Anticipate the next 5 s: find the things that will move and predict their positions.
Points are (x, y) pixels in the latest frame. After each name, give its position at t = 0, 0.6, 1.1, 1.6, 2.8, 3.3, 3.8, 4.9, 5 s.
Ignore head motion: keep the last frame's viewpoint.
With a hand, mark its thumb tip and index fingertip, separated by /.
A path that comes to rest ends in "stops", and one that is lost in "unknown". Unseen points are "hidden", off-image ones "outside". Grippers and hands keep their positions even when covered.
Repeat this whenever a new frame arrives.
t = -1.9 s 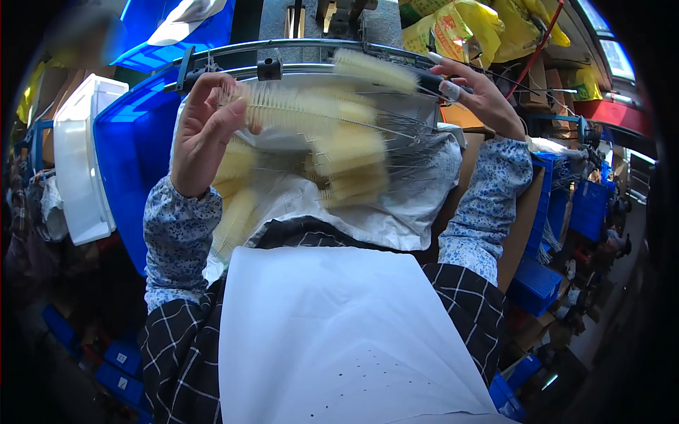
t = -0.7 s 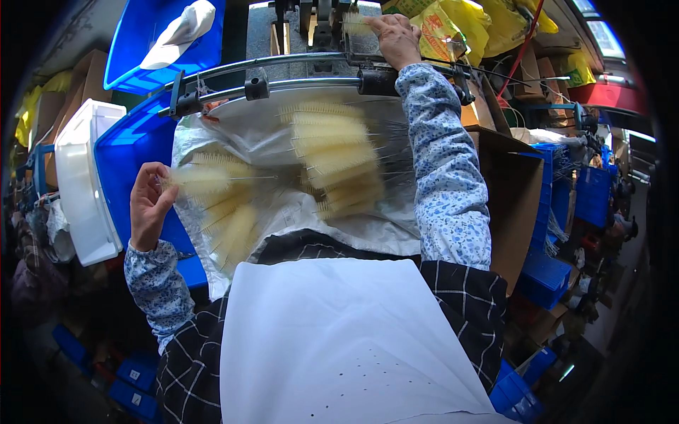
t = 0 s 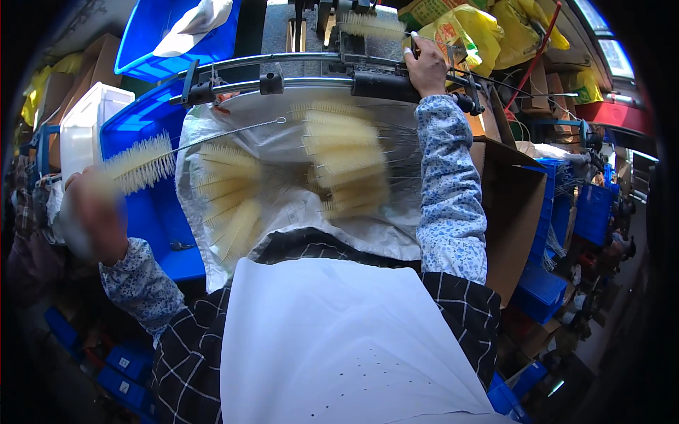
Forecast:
yellow bottle brush with wire handle: (372, 26) (315, 21) (390, 30) (381, 74) hidden hidden hidden hidden hidden
yellow bottle brush with wire handle: (138, 166) (139, 164) (143, 154) (325, 109) (378, 33) (389, 32) (362, 25) (366, 21) (368, 26)
yellow bottle brush with wire handle: hidden hidden hidden hidden (231, 159) (231, 159) (232, 161) (144, 137) (167, 129)
left hand: (89, 200)/(81, 177) (93, 195)/(84, 165) (102, 178)/(95, 150) (274, 102)/(273, 67) (368, 196)/(366, 137) (250, 144)/(244, 106) (219, 173)/(216, 151) (122, 144)/(116, 132) (137, 142)/(132, 127)
right hand: (406, 49)/(414, 36) (352, 40)/(360, 26) (428, 48)/(429, 38) (452, 84)/(440, 74) (396, 43)/(390, 32) (420, 54)/(432, 38) (395, 45)/(402, 32) (407, 42)/(408, 34) (416, 40)/(414, 36)

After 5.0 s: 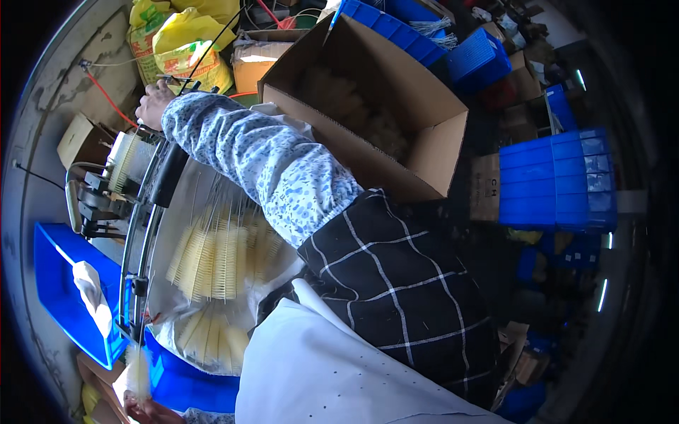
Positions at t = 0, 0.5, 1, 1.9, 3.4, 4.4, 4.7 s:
yellow bottle brush with wire handle: (137, 373) (147, 279) (120, 179) (120, 169) (109, 204) hidden hidden
yellow bottle brush with wire handle: hidden hidden hidden (237, 344) (166, 411) (174, 257) (138, 162)
yellow bottle brush with wire handle: hidden hidden hidden hidden (165, 358) (165, 358) (186, 341)
left hand: (140, 395)/(130, 393) (153, 328)/(132, 324) (241, 368)/(221, 361) (239, 369)/(219, 358) outside (149, 301)/(143, 296) (189, 346)/(171, 343)
right hand: (145, 120)/(143, 119) (161, 250)/(148, 233) (141, 159)/(130, 161) (142, 145)/(126, 136) (138, 170)/(128, 159) (159, 266)/(143, 258) (137, 159)/(126, 165)

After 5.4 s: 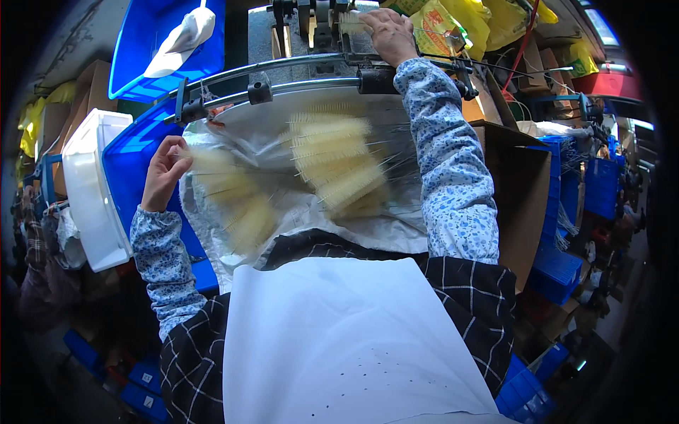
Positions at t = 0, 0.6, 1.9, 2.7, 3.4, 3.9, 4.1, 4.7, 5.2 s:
yellow bottle brush with wire handle: (356, 23) (356, 22) (376, 22) (342, 134) stops
yellow bottle brush with wire handle: (210, 161) (127, 176) (193, 134) (362, 29) (364, 30) (363, 29) (362, 28) (372, 24) (329, 23)
yellow bottle brush with wire handle: hidden hidden hidden (225, 172) (225, 170) (227, 168) (225, 165) (172, 162) (123, 184)
left hand: (189, 159)/(187, 146) (84, 200)/(81, 173) (133, 147)/(135, 115) (213, 183)/(204, 159) (209, 178)/(207, 161) (209, 177)/(208, 157) (210, 173)/(209, 154) (138, 162)/(135, 145) (78, 188)/(77, 172)
right hand: (372, 28)/(365, 13) (393, 40)/(398, 27) (423, 31)/(423, 22) (387, 42)/(378, 29) (388, 43)/(379, 31) (387, 43)/(377, 30) (387, 37)/(373, 26) (407, 44)/(414, 29) (364, 39)/(371, 24)

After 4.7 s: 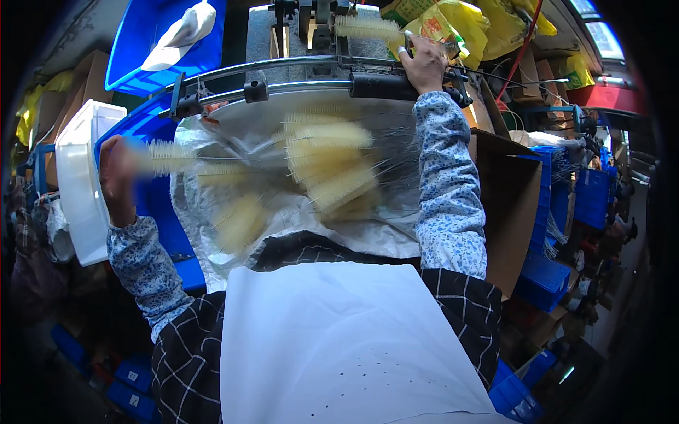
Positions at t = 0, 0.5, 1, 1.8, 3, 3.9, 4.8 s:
yellow bottle brush with wire handle: (367, 28) (325, 24) (330, 24) (333, 135) stops
yellow bottle brush with wire handle: (161, 158) (112, 179) (132, 148) (307, 100) (361, 27) (321, 24) (382, 27)
yellow bottle brush with wire handle: (223, 175) (223, 175) (223, 175) hidden (216, 171) (125, 184) (171, 137)
left hand: (128, 157)/(125, 140) (68, 182)/(67, 165) (86, 154)/(86, 135) (251, 77)/(245, 49) (197, 178)/(197, 162) (87, 201)/(84, 174) (120, 156)/(123, 125)
right hand: (401, 48)/(409, 33) (359, 42)/(366, 27) (367, 43)/(373, 30) (422, 106)/(409, 76) (377, 34)/(371, 20) (358, 42)/(366, 27) (428, 35)/(431, 30)

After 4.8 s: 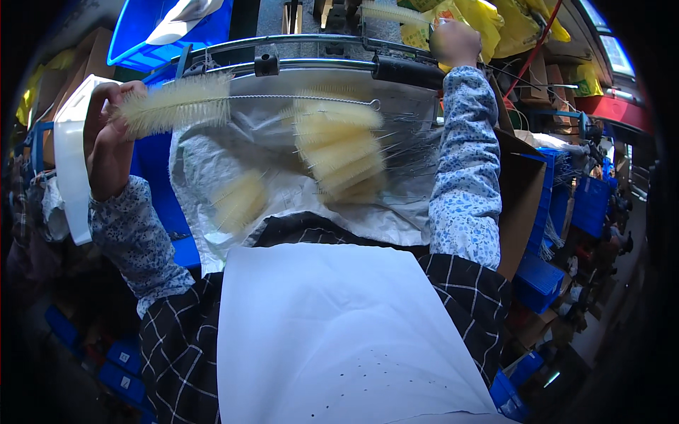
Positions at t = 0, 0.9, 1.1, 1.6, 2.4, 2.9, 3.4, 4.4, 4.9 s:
yellow bottle brush with wire handle: (396, 14) (340, 115) stops
yellow bottle brush with wire handle: (175, 104) (393, 27) (385, 22) (382, 22) (381, 16) (377, 15) (388, 14) (316, 2) (392, 16)
yellow bottle brush with wire handle: hidden (255, 197) (245, 189) (227, 165) (161, 155) (152, 160) (128, 157) (114, 148) (127, 131)
left hand: (120, 126)/(125, 95) (258, 219)/(259, 169) (229, 223)/(237, 186) (214, 180)/(207, 158) (129, 166)/(128, 153) (117, 176)/(115, 160) (84, 183)/(83, 165) (63, 181)/(65, 159) (81, 168)/(79, 145)
right hand: (442, 26)/(445, 21) (410, 40)/(404, 25) (408, 36)/(401, 21) (405, 33)/(397, 20) (402, 28)/(394, 14) (394, 24)/(386, 13) (422, 38)/(433, 22) (361, 20)/(366, 9) (426, 34)/(429, 25)

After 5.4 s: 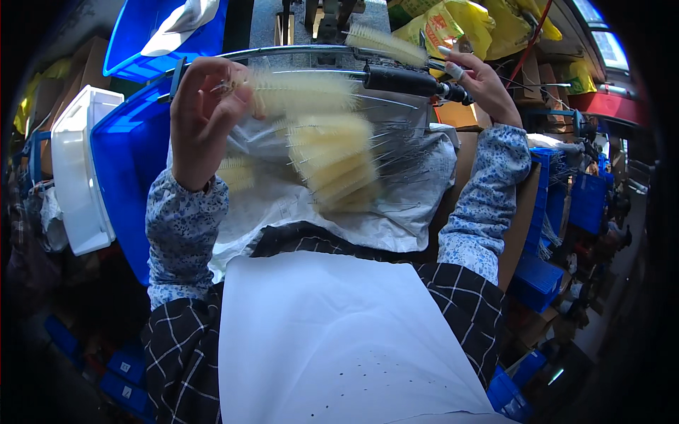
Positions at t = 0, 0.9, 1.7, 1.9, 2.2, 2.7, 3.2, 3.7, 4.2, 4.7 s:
yellow bottle brush with wire handle: (387, 46) (329, 126) (329, 126) (329, 126) (329, 126) (329, 126) (329, 126) hidden hidden hidden
yellow bottle brush with wire handle: (297, 93) (371, 26) (382, 22) (376, 21) (358, 18) (306, 10) (379, 21) (406, 26) hidden hidden
yellow bottle brush with wire handle: (228, 182) (228, 179) (162, 155) (135, 156) (119, 166) (131, 156) (117, 162) (235, 107) (319, 76) (377, 28)
left hand: (242, 94)/(237, 71) (216, 183)/(214, 163) (129, 154)/(130, 147) (93, 163)/(95, 152) (70, 182)/(74, 166) (74, 173)/(80, 153) (70, 184)/(70, 164) (171, 100)/(177, 77) (300, 75)/(296, 59) (225, 181)/(224, 157)
right hand: (449, 64)/(440, 52) (390, 39)/(383, 27) (411, 44)/(425, 27) (410, 41)/(417, 28) (392, 38)/(400, 25) (343, 29)/(352, 15) (411, 40)/(415, 27) (451, 55)/(447, 47) (347, 85)/(338, 67) (395, 39)/(385, 26)

